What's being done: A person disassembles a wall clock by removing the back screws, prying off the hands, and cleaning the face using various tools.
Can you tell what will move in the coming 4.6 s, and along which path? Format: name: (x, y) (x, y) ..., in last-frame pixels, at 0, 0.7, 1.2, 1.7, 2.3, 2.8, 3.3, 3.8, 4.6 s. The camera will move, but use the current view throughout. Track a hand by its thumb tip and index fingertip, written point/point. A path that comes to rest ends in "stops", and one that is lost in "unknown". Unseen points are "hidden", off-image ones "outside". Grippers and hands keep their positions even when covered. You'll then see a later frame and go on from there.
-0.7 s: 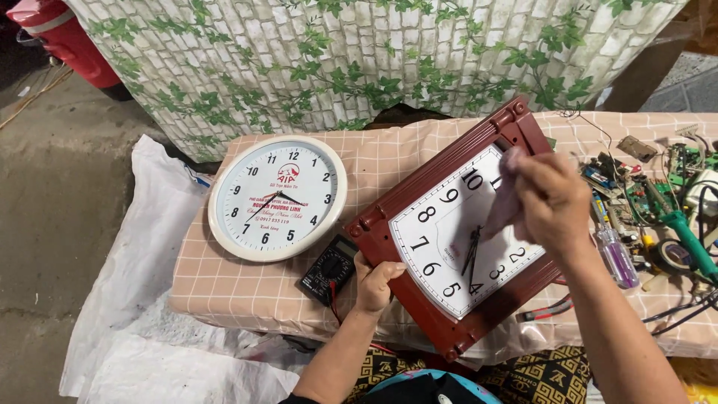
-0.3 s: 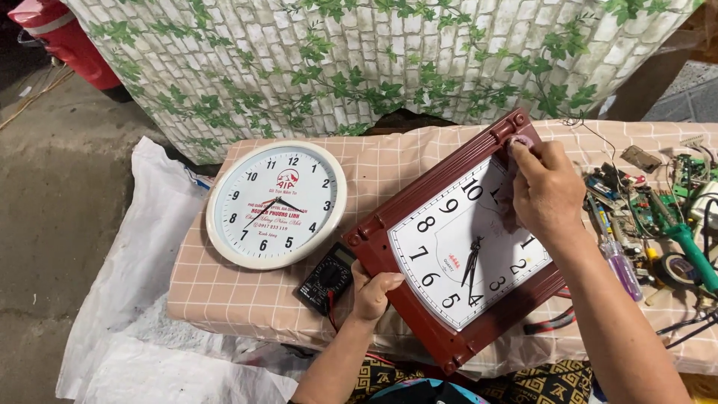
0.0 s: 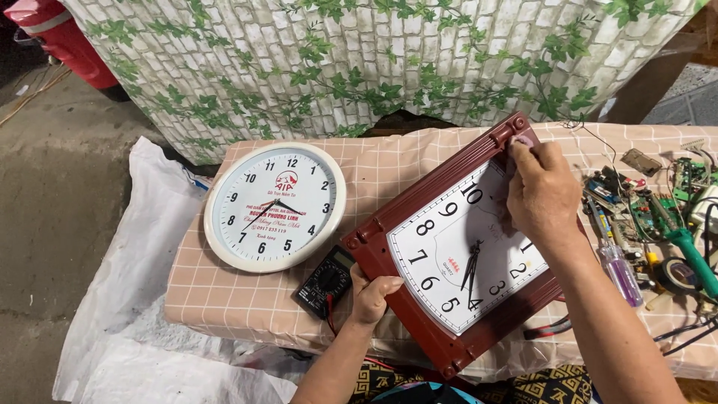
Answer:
pink cleaning cloth: (512, 171) (512, 174) (516, 189) (560, 256) hidden hidden (552, 258) (502, 259) (527, 203)
left hand: (398, 280)/(392, 272) (400, 281)/(389, 276) (388, 282)/(384, 278) (382, 275)/(382, 273) (411, 283)/(398, 278) (412, 288)/(391, 283) (400, 284)/(402, 285) (413, 286)/(402, 287) (412, 287)/(408, 284)
right hand: (523, 167)/(512, 148) (521, 179)/(513, 152) (525, 175)/(518, 159) (568, 233)/(560, 224) (496, 270)/(485, 260) (495, 275)/(486, 256) (561, 241)/(569, 228) (508, 256)/(497, 242) (507, 226)/(490, 217)

